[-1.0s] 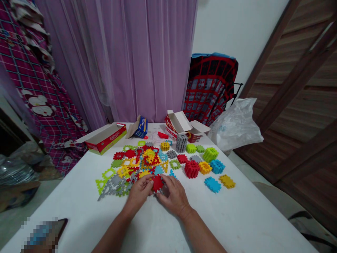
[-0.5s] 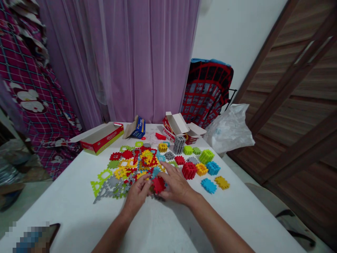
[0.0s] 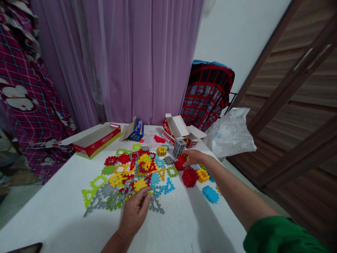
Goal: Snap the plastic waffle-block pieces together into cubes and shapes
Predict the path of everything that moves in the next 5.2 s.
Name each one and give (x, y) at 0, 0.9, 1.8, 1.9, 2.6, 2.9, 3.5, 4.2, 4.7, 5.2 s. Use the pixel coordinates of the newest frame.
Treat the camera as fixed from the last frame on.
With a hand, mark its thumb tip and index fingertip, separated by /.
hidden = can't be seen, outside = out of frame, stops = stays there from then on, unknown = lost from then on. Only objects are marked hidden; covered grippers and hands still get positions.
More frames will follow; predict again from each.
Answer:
solid red waffle piece: hidden hidden hidden hidden hidden hidden hidden (136, 157) (150, 180) (157, 180)
left hand: (149, 195)/(152, 191) (150, 195)/(152, 190) (151, 194)/(152, 190) (151, 194)/(152, 190) (150, 198)/(155, 193) (140, 188)/(145, 183) (135, 164)/(134, 158) (134, 160)/(133, 157) (140, 184)/(144, 185) (145, 184)/(145, 177)
right hand: (185, 167)/(181, 157) (183, 170)/(178, 160) (184, 162)/(179, 157) (181, 160)/(177, 158) (159, 187)/(155, 188) (160, 185)/(157, 187) (161, 183)/(156, 184) (159, 184)/(155, 185) (159, 182)/(156, 179) (162, 177)/(162, 176)

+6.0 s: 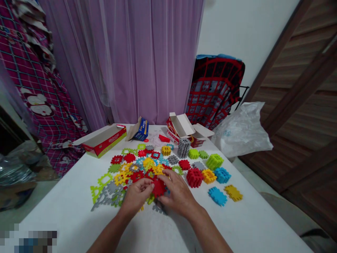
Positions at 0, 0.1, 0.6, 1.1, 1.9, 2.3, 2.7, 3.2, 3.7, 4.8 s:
solid red waffle piece: (158, 187) (164, 184) (188, 159) (184, 162) stops
left hand: (156, 184)/(154, 186) (152, 182)/(153, 182) (112, 169)/(111, 163) (112, 169)/(111, 163) (113, 169)/(111, 163) (114, 169)/(112, 163) (113, 169)/(112, 163) (113, 169)/(112, 163) (115, 171)/(116, 165) (149, 178)/(146, 177)
right hand: (162, 197)/(157, 178) (169, 190)/(164, 173) (190, 166)/(187, 157) (188, 170)/(183, 159) (190, 170)/(183, 159) (191, 170)/(183, 161) (190, 170)/(183, 161) (191, 165)/(183, 155) (168, 176)/(164, 175) (161, 184)/(159, 179)

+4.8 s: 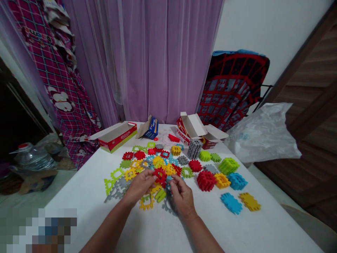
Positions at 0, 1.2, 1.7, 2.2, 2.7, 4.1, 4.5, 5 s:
red open-frame waffle piece: (160, 176) (189, 179) (208, 173) stops
red open-frame waffle piece: hidden hidden hidden hidden hidden (162, 178) (172, 187) (176, 187)
left hand: (159, 177)/(156, 175) (165, 181)/(163, 185) (145, 171)/(146, 167) (145, 171)/(146, 168) (142, 169)/(143, 166) (161, 174)/(160, 177) (170, 183)/(167, 186) (173, 190)/(169, 188)
right hand: (171, 183)/(169, 178) (193, 188)/(187, 170) (213, 183)/(205, 169) (212, 185)/(204, 169) (217, 168)/(212, 164) (179, 194)/(174, 193) (180, 190)/(176, 186) (180, 190)/(180, 193)

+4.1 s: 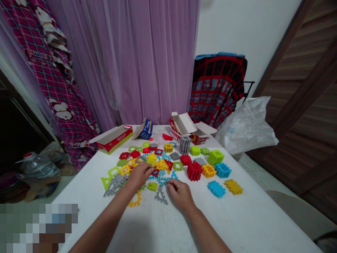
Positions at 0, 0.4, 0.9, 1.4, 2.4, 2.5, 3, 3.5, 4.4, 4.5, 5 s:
red open-frame waffle piece: (155, 172) (163, 178) (166, 178) (164, 182) (167, 189) (168, 191) (197, 161) (196, 164) stops
left hand: (153, 169)/(153, 172) (160, 174)/(159, 179) (163, 180)/(160, 180) (161, 181)/(160, 183) (163, 185)/(165, 182) (164, 186)/(166, 184) (155, 176)/(156, 176) (151, 175)/(152, 175) (149, 175)/(151, 175) (149, 174)/(151, 175) (139, 195)/(135, 179)
right hand: (170, 185)/(166, 185) (169, 180)/(167, 178) (168, 180)/(170, 183) (172, 192)/(167, 173) (174, 200)/(165, 178) (171, 200)/(163, 181) (199, 169)/(193, 156) (200, 172)/(193, 160) (199, 168)/(193, 156) (199, 164)/(195, 157) (167, 204)/(164, 197)

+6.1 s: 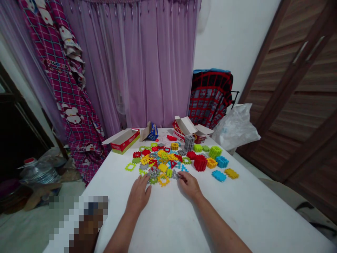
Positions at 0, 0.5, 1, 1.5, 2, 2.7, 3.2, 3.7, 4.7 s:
left hand: (148, 186)/(149, 176) (154, 180)/(147, 170) (152, 176)/(152, 176) (156, 169)/(157, 177) (164, 172)/(160, 170) (163, 173)/(158, 169) (162, 172)/(159, 171) (158, 171)/(156, 170) (158, 170)/(156, 169)
right hand: (181, 179)/(177, 174) (169, 189)/(164, 176) (175, 174)/(172, 170) (173, 173)/(169, 171) (171, 172)/(171, 173) (170, 174)/(170, 177) (173, 172)/(172, 173) (176, 171)/(173, 172) (163, 159)/(165, 154)

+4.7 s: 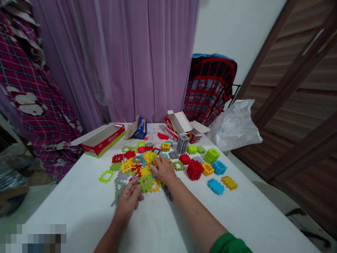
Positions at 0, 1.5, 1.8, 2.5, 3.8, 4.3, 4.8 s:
right hand: (150, 166)/(153, 159) (177, 171)/(173, 169) (178, 171)/(174, 167) (209, 170)/(207, 163) (181, 182)/(179, 173) (182, 179)/(185, 172) (183, 180)/(185, 172)

